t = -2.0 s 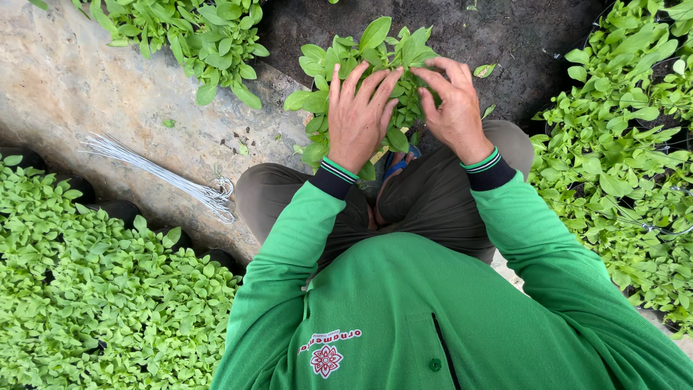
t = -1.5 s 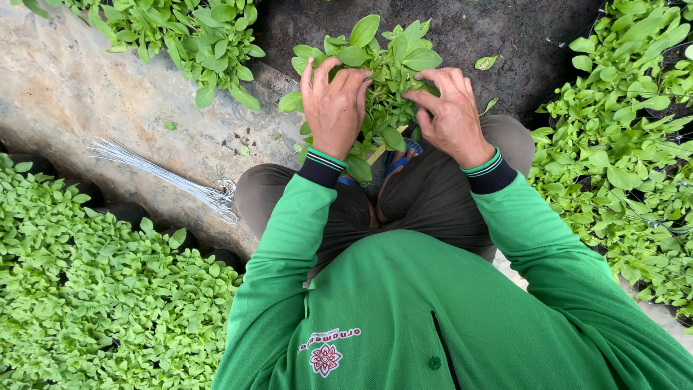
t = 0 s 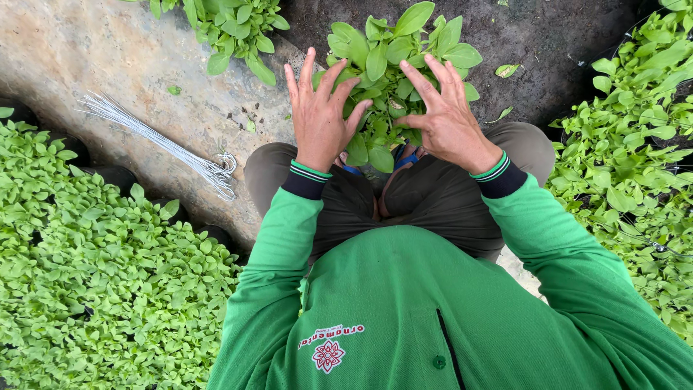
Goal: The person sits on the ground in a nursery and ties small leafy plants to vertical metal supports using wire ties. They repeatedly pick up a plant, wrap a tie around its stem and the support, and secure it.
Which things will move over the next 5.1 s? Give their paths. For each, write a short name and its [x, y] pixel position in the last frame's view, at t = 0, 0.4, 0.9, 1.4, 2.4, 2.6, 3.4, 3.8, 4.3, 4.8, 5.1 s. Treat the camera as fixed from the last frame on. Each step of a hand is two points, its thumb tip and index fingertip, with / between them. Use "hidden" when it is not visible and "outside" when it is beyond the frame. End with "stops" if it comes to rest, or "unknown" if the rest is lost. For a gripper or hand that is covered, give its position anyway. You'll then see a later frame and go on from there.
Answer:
left hand: [368, 105]/[355, 82] [345, 94]/[336, 97] [337, 103]/[328, 104] [337, 103]/[327, 106] [234, 160]/[238, 153] [262, 152]/[260, 142] [463, 128]/[453, 91] [461, 102]/[467, 55] [460, 110]/[465, 63] [464, 108]/[469, 57] [436, 87]/[440, 47]
right hand: [422, 130]/[399, 124] [427, 104]/[399, 92] [405, 80]/[396, 71] [416, 68]/[414, 56] [525, 118]/[528, 121] [528, 118]/[530, 120] [486, 160]/[484, 147] [448, 131]/[453, 114] [431, 124]/[437, 119] [419, 129]/[423, 120] [416, 169]/[416, 163]

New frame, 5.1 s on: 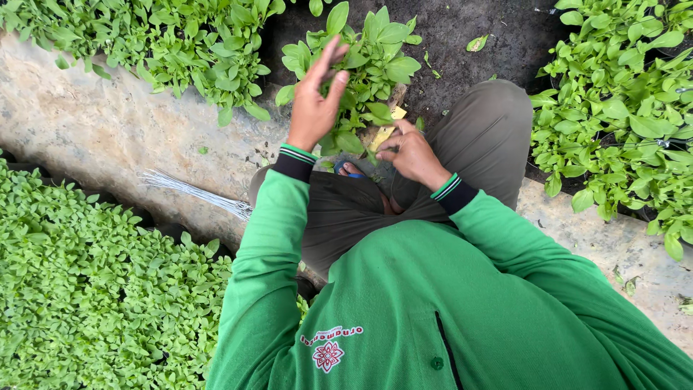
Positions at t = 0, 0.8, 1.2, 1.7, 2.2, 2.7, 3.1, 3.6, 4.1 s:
leafy potted plant: [352, 78] [352, 78] [352, 78] [363, 76] [370, 82] [368, 81] [357, 83] stops
left hand: [341, 76]/[329, 40] [344, 124]/[348, 91] [344, 121]/[348, 82] [267, 43]/[301, 43] [300, 127]/[327, 120] [395, 151]/[405, 129] [389, 127]/[396, 102] [378, 102]/[375, 95] [376, 100]/[371, 91]
right hand: [379, 159]/[378, 153] [379, 146]/[360, 124] [366, 138]/[353, 110] [388, 135]/[377, 128] [409, 34]/[398, 52] [453, 75]/[446, 62] [407, 131]/[402, 119] [400, 125]/[399, 117] [376, 126]/[383, 107]

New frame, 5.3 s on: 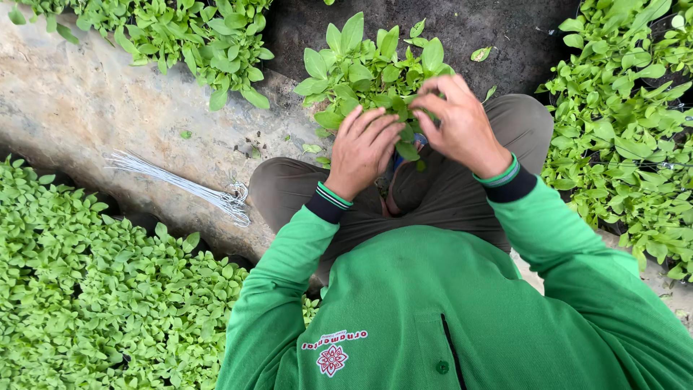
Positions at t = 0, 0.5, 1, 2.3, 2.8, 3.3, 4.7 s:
leafy potted plant: [370, 81] [370, 81] [370, 81] [373, 79] [379, 74] [379, 74] [386, 77]
left hand: [395, 142]/[399, 126] [355, 139]/[337, 135] [300, 110]/[300, 112] [356, 159]/[354, 149] [382, 122]/[398, 101] [409, 117]/[429, 93] [410, 78]/[402, 71]
right hand: [417, 121]/[413, 111] [383, 89]/[382, 85] [455, 57]/[459, 44] [444, 65]/[445, 46] [423, 138]/[417, 138] [407, 161]/[402, 157] [407, 163]/[381, 146]

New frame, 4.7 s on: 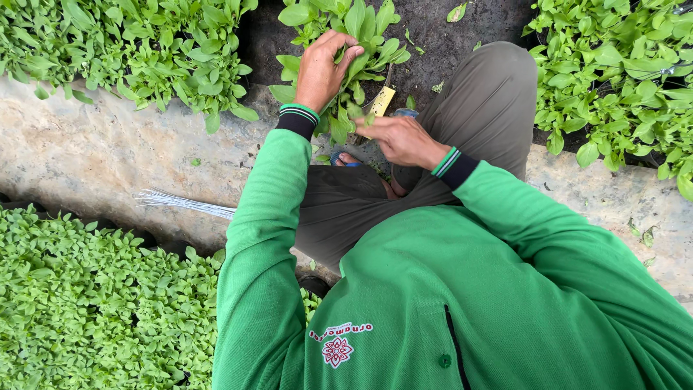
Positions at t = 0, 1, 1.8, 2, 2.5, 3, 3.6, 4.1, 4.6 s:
left hand: [360, 50]/[352, 45] [359, 49]/[351, 45] [360, 49]/[352, 45] [360, 49]/[352, 46] [360, 49]/[352, 45] [361, 50]/[353, 46] [365, 52]/[356, 48] [396, 136]/[390, 105] [364, 114]/[362, 103]
right hand: [383, 138]/[351, 128] [353, 103]/[359, 78] [370, 81]/[361, 77] [369, 79]/[364, 76] [367, 113]/[363, 89] [347, 94]/[357, 85] [360, 101]/[358, 98] [400, 144]/[391, 138] [371, 71]/[354, 60]

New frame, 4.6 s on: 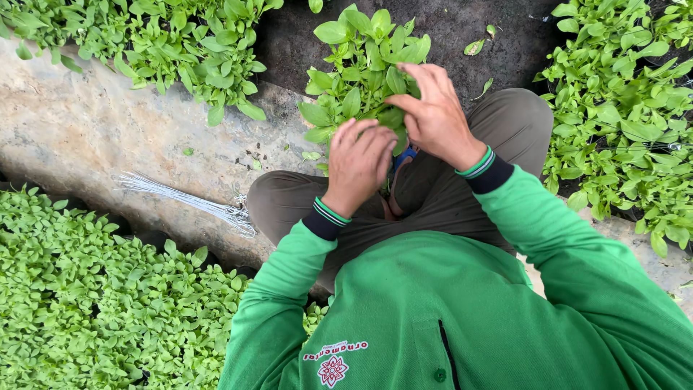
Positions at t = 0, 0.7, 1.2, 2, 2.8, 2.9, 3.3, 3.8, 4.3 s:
leafy potted plant: [366, 78] [366, 78] [371, 72] [340, 56] stops
metal wire hanger with hook: hidden hidden hidden hidden hidden hidden [204, 224] [261, 297] [6, 328]
left hand: [393, 149]/[392, 139] [340, 130]/[324, 119] [286, 53]/[303, 38] [203, 179]/[215, 171] [252, 236]/[240, 237] [256, 236]/[244, 237] [262, 232]/[254, 236] [269, 295]/[268, 297] outside
right hand: [405, 110]/[392, 98] [448, 83]/[445, 58] [444, 49]/[430, 43] [564, 213]/[485, 245] [401, 188]/[390, 175] [400, 181]/[392, 165] [402, 149]/[405, 123] [410, 143]/[403, 148] [66, 282]/[56, 255]

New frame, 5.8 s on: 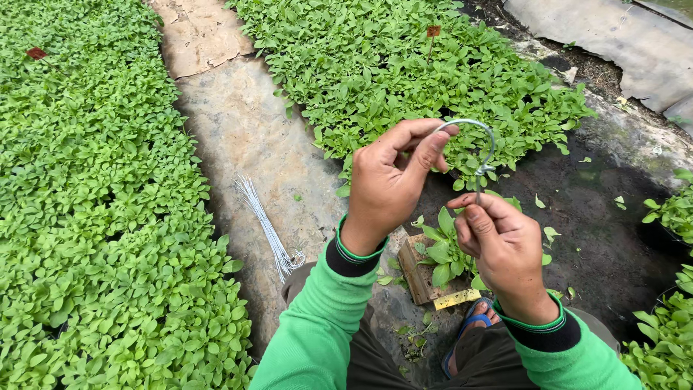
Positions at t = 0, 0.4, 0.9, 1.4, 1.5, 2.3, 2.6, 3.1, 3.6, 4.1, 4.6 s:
metal wire hanger with hook: [480, 184] [443, 176] [421, 191] [449, 187] [448, 190] [362, 187] [356, 188] [449, 131] [451, 112] [436, 139] [463, 155]
left hand: [447, 142]/[449, 117] [452, 146]/[466, 141] [405, 139]/[422, 124] [435, 143]/[454, 112] [438, 135]/[455, 106] [322, 97]/[318, 67] [314, 94]/[310, 63] [429, 127]/[431, 99] [445, 185]/[456, 183] [451, 186]/[440, 134] [455, 203]/[490, 172]
right hand: [471, 208]/[454, 203] [494, 228]/[546, 204] [438, 247]/[423, 222] [460, 243]/[441, 239] [458, 244]/[439, 241] [411, 301]/[398, 291] [415, 313]/[406, 299] [480, 251]/[468, 252] [447, 220]/[437, 219] [448, 213]/[437, 207] [467, 217]/[455, 210]

